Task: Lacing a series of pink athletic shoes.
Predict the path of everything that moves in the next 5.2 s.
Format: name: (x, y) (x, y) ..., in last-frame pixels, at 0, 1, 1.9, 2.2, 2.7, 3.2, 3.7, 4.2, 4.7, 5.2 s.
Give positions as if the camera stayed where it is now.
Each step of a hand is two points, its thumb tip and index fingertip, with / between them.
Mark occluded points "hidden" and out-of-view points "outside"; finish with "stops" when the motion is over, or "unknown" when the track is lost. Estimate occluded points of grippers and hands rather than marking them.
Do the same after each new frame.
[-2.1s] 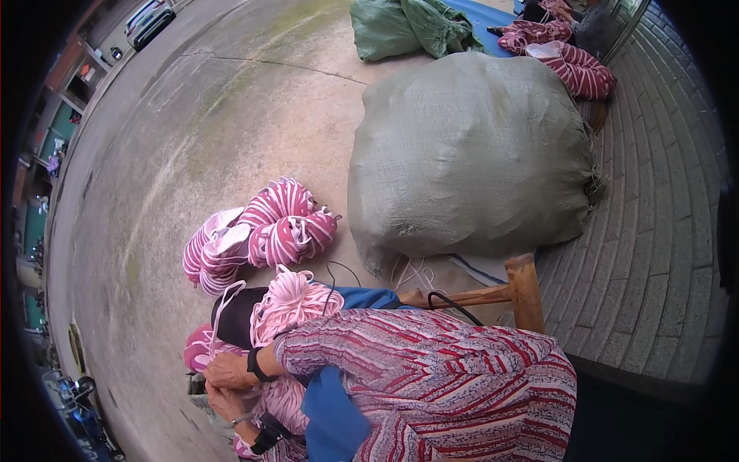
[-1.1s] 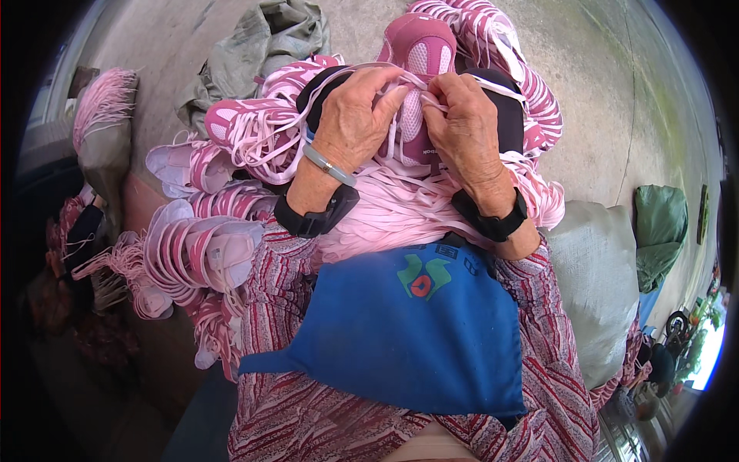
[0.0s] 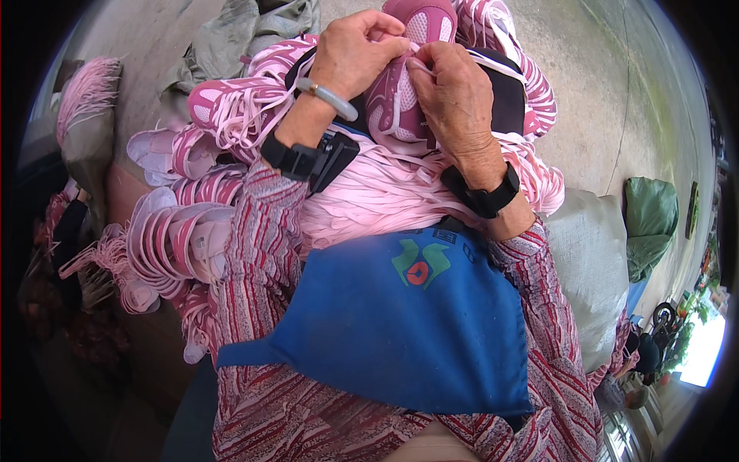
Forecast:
pink athletic shoe upper: (406, 69) (412, 56) (426, 71) (411, 54) (424, 70) (425, 61) (414, 68) (427, 83) (422, 81) (416, 78)
pale pink shoelace: (412, 49) (410, 56) (507, 90) (533, 125) (460, 153) (427, 133) (430, 105) (454, 136) (412, 62) (409, 63)
left hand: (412, 32)/(408, 29) (400, 69)/(404, 56) (421, 115)/(387, 65) (469, 52)/(503, 78) (511, 268)/(499, 266) (443, 91)/(440, 105) (432, 126)/(424, 102) (511, 234)/(493, 271) (139, 181)/(152, 199) (88, 304)/(87, 296)
right hand: (412, 67)/(424, 58) (408, 72)/(421, 67) (669, 187)/(656, 176) (678, 390)/(670, 386) (447, 110)/(428, 140) (416, 181)/(421, 177) (445, 51)/(457, 56) (490, 121)/(463, 124) (541, 92)/(527, 99) (551, 75)/(543, 76)

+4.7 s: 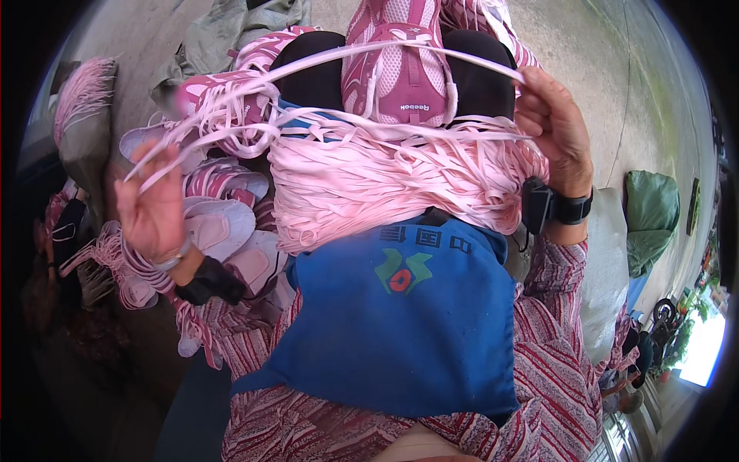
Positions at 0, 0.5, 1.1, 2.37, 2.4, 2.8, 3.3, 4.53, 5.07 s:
pink athletic shoe upper: (398, 64) (399, 64) (397, 62) (397, 74) (396, 72) (393, 66) (401, 67) (410, 49) (407, 54)
pale pink shoelace: (387, 45) (392, 49) (393, 53) (405, 41) (405, 40) (405, 38) (415, 39) (412, 36) (406, 37)
left hand: (127, 178)/(138, 195) (85, 301)/(84, 293) (199, 104)/(212, 86) (344, 76)/(348, 71) (348, 75)/(349, 71) (356, 54)/(358, 52) (366, 34)/(359, 34) (387, 66)/(381, 34) (380, 57)/(375, 34)
right hand: (532, 74)/(516, 82) (545, 59)/(537, 61) (452, 63)/(454, 38) (426, 142)/(416, 128) (413, 144)/(404, 130) (421, 130)/(428, 126) (509, 78)/(507, 64) (452, 44)/(448, 36) (448, 44)/(445, 38)

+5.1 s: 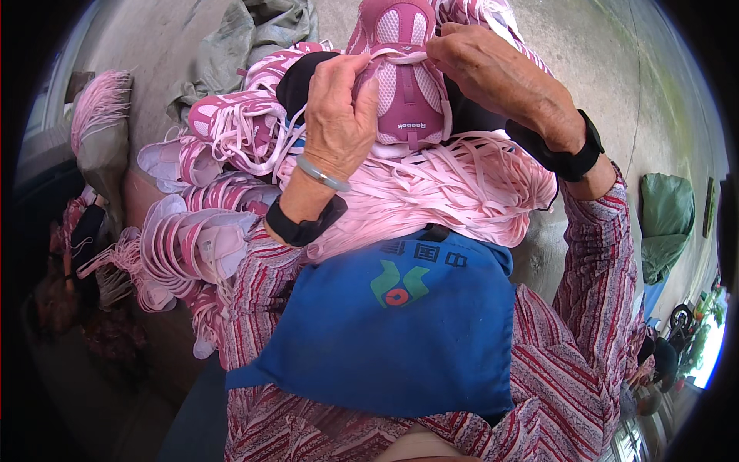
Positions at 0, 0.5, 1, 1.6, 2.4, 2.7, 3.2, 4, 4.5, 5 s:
pink athletic shoe upper: (401, 72) (399, 80) (401, 75) (398, 88) (384, 54) (385, 70) (376, 74) (382, 77) (379, 87) (397, 89)
pale pink shoelace: (398, 55) (402, 57) (405, 45) (388, 65) (375, 47) (374, 55) (370, 65) (376, 58) (374, 66) (413, 90)
left hand: (373, 78)/(367, 54) (357, 73)/(369, 52) (363, 67)/(381, 44) (381, 56)/(378, 45) (362, 51)/(357, 45) (371, 68)/(354, 55) (388, 110)/(347, 71) (379, 131)/(358, 130) (378, 146)/(380, 133) (372, 148)/(386, 134)
right hand: (441, 59)/(438, 52) (433, 87)/(447, 68) (449, 58)/(429, 37) (412, 69)/(405, 55) (376, 68)/(386, 53) (395, 66)/(409, 66) (398, 34)/(403, 61) (408, 114)/(407, 92) (402, 76)/(406, 64) (508, 243)/(514, 235)

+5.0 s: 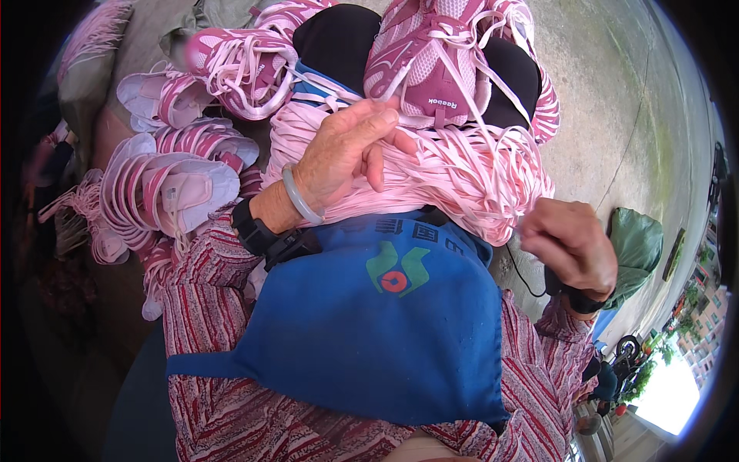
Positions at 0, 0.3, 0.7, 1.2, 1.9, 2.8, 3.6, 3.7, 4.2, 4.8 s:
pink athletic shoe upper: (427, 60) (423, 56) (418, 53) (421, 42) (426, 46) (435, 54) (418, 45) (414, 45) (420, 50) (442, 31)
pale pink shoelace: (450, 64) (438, 61) (436, 50) (437, 36) (441, 44) (451, 52) (427, 81) (418, 88) (430, 124) (452, 68)
left hand: (387, 111)/(400, 103) (385, 109)/(401, 103) (410, 99)/(419, 115) (408, 85)/(413, 113) (376, 73)/(366, 60) (400, 56)/(389, 47) (414, 106)/(416, 117) (410, 104)/(414, 105) (411, 196)/(419, 186) (430, 30)/(426, 20)
right hand: (514, 235)/(520, 229) (500, 95)/(501, 86) (432, 77)/(465, 68) (437, 71)/(460, 67) (465, 104)/(487, 80) (471, 89)/(473, 89) (460, 42)/(466, 32) (456, 43)/(456, 28) (464, 79)/(456, 93) (442, 109)/(427, 111)

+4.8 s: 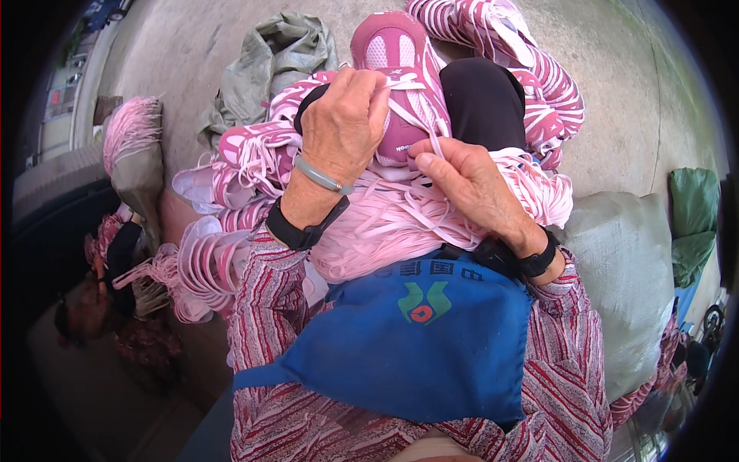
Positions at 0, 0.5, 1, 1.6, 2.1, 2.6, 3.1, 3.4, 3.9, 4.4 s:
pink athletic shoe upper: (398, 87) (399, 91) (400, 98) (404, 104) (400, 103) (384, 103) (393, 98) (398, 110) (395, 115) (392, 100)
pale pink shoelace: (421, 118) (423, 111) (420, 121) (448, 132) (400, 161) (419, 163) (378, 102) (383, 99) (362, 117) (387, 99)
left hand: (388, 91)/(381, 83) (386, 86)/(377, 100) (391, 91)/(373, 102) (380, 101)/(396, 91) (393, 132)/(399, 141) (457, 219)/(460, 246) (154, 235)/(157, 239) (133, 282)/(134, 282) (164, 213)/(169, 190) (352, 129)/(353, 121)
right hand: (423, 160)/(418, 163) (443, 148)/(428, 143) (442, 165)/(467, 158) (473, 184)/(479, 197) (382, 249)/(399, 244) (421, 130)/(399, 142) (555, 66)/(544, 62) (576, 45)/(572, 46) (447, 174)/(437, 163) (430, 187)/(428, 178)

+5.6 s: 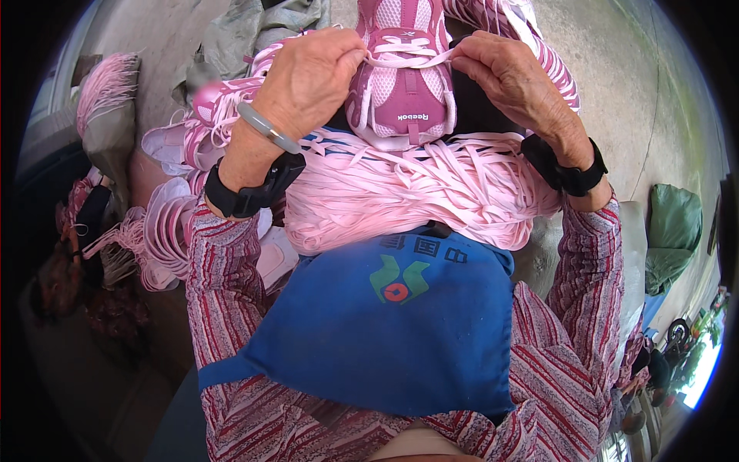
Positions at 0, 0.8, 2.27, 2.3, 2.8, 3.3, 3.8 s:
pink athletic shoe upper: (401, 69) (393, 83) (409, 54) (410, 53) (409, 51) (410, 51) (408, 45)
pale pink shoelace: (406, 61) (395, 61) (420, 54) (421, 53) (428, 54) (435, 57) (444, 51)
left hand: (361, 53)/(358, 46) (357, 58)/(357, 63) (396, 81)/(371, 37) (392, 80)/(371, 38) (411, 80)/(402, 66) (436, 82)/(433, 66) (444, 73)/(436, 64)
right hand: (457, 61)/(459, 58) (454, 66)/(451, 64) (464, 79)/(472, 66) (464, 80)/(472, 71) (454, 72)/(458, 68) (465, 86)/(455, 65) (459, 86)/(454, 66)

